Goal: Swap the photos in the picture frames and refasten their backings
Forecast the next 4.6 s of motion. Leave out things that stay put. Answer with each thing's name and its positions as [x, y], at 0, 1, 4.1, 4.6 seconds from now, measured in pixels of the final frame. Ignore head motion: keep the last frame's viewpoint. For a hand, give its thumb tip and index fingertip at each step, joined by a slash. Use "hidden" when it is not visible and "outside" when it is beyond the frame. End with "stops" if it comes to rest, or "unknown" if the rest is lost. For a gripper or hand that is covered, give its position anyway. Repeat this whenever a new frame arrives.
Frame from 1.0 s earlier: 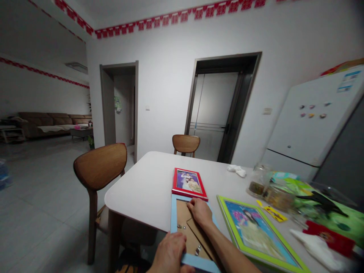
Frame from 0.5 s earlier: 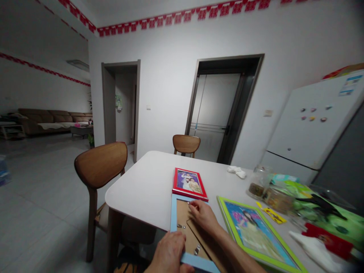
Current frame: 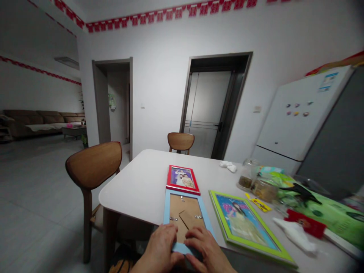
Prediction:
light blue picture frame: [187, 219] [186, 221] [244, 217] [244, 217]
left hand: [180, 256]/[180, 233] [178, 259]/[184, 236] [179, 201]/[178, 194] [173, 188]/[174, 182]
right hand: [189, 256]/[184, 249] [205, 252]/[201, 235] unknown

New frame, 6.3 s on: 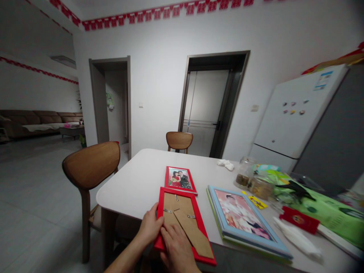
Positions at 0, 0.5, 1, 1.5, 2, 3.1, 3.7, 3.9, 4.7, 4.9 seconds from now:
large red picture frame: [183, 222] [181, 218] [181, 221] [182, 220] [182, 221] [182, 222] [184, 220] [186, 234] [185, 220] [184, 216]
brown backing board: [183, 221] [181, 215] [180, 220] [181, 218] [179, 221] [179, 221] [183, 219] [181, 213] [141, 205] [133, 205]
left hand: [162, 216]/[163, 202] [161, 220]/[160, 203] [161, 222]/[160, 203] [162, 221]/[160, 204] [161, 222]/[160, 204] [164, 222]/[163, 204] [167, 217]/[165, 203] [168, 211]/[168, 206] [131, 197]/[130, 193] [146, 203]/[146, 193]
right hand: [162, 250]/[159, 227] [174, 234]/[171, 220] [195, 214]/[193, 217] [168, 211]/[167, 212] [177, 221]/[172, 217] [180, 202]/[177, 197] [192, 225]/[187, 214] [190, 218]/[187, 210] [202, 217]/[201, 204] [199, 208]/[204, 198]

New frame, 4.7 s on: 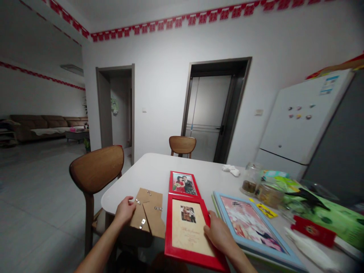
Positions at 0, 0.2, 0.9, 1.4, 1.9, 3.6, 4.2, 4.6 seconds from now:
brown backing board: [148, 212] [142, 212] stops
purple wedding photo: [190, 226] [190, 221] [165, 214] [166, 221] [167, 219] [193, 225] stops
left hand: [136, 203]/[135, 199] [151, 210]/[151, 198] [152, 214]/[153, 199] [145, 229]/[148, 215] [164, 240]/[173, 226] [181, 266]/[183, 236] [187, 271]/[190, 246] [147, 252]/[152, 218]
right hand: [209, 226]/[207, 212] [205, 216]/[210, 205] [211, 220]/[207, 209] [209, 225]/[207, 222] [204, 226]/[203, 216] [204, 214]/[197, 209] [200, 216]/[199, 212] [165, 219]/[163, 212]

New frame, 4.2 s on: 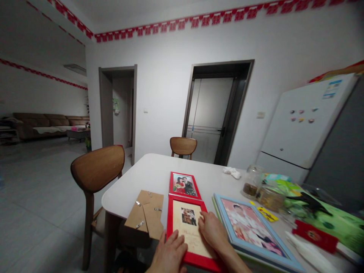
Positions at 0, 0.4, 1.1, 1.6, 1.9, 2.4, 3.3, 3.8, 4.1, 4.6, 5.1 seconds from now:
brown backing board: [146, 213] [142, 212] [178, 222] [192, 228] [190, 227] [192, 228] [189, 225] [187, 226] [186, 226] [181, 227] [178, 225]
left hand: [187, 272]/[190, 247] [147, 251]/[153, 218] [173, 245]/[172, 221] [185, 259]/[182, 234] [183, 269]/[181, 240] [183, 265]/[180, 238] [183, 265]/[181, 240] [183, 264]/[180, 233] [182, 262]/[180, 230] [179, 267]/[176, 231] [179, 271]/[176, 233]
right hand: [200, 217]/[199, 214] [166, 219]/[163, 213] [197, 242]/[191, 226] [200, 247]/[196, 237] [200, 228]/[198, 220] [203, 221]/[199, 225] [196, 238]/[189, 234] [187, 237]/[181, 230] [176, 216]/[174, 219] [178, 212]/[175, 209] [181, 200]/[183, 204]

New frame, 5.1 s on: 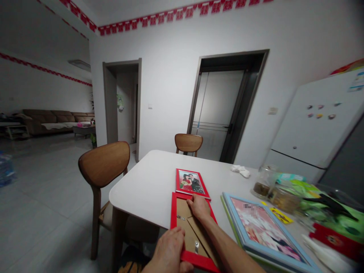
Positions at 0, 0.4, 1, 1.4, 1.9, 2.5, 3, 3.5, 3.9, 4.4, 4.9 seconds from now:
large red picture frame: [195, 228] [195, 229] [244, 205] [273, 227] stops
small red picture frame: [191, 183] [191, 183] [191, 183] [191, 183] [191, 183] [191, 208] [186, 202] [186, 211] [191, 216] [192, 218] [193, 220]
purple wedding photo: hidden hidden [244, 203] [272, 225] stops
left hand: [190, 271]/[185, 232] [197, 268]/[201, 241] [230, 209]/[216, 189] [257, 238]/[249, 215] [198, 215]/[194, 201] [200, 247]/[196, 217] [192, 222]/[197, 204] [178, 233]/[167, 207] [177, 241]/[170, 217] [183, 249]/[182, 224] [182, 249]/[181, 224]
right hand: [189, 198]/[191, 202] [218, 205]/[214, 203] [261, 212]/[255, 202] [296, 230]/[288, 224] [210, 204]/[205, 194] [206, 234]/[194, 221] [214, 219]/[209, 210] [197, 228]/[196, 217] [201, 233]/[199, 222] [197, 237]/[190, 228] [186, 214]/[181, 211]

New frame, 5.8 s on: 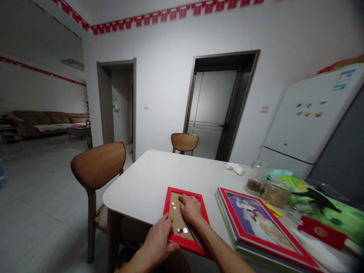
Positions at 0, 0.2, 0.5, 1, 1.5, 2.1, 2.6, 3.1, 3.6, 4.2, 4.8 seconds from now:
white tissue wipe: [321, 251] [321, 251] [321, 251] [321, 251] [321, 251] [321, 251] [319, 245] [336, 256] outside [339, 251] [347, 263]
left hand: [177, 248]/[175, 221] [176, 249]/[175, 223] [176, 248]/[176, 223] [177, 248]/[176, 223] [177, 248]/[175, 222] [174, 245]/[174, 223] [173, 239]/[173, 218] [173, 240]/[174, 219] [174, 242]/[174, 221] [173, 243]/[173, 220] [175, 246]/[175, 223]
right hand: [182, 201]/[179, 197] [185, 202]/[182, 194] [203, 218]/[196, 213] [203, 216]/[197, 216] [203, 215]/[198, 216] [210, 208]/[204, 200] [325, 254]/[318, 249] unknown

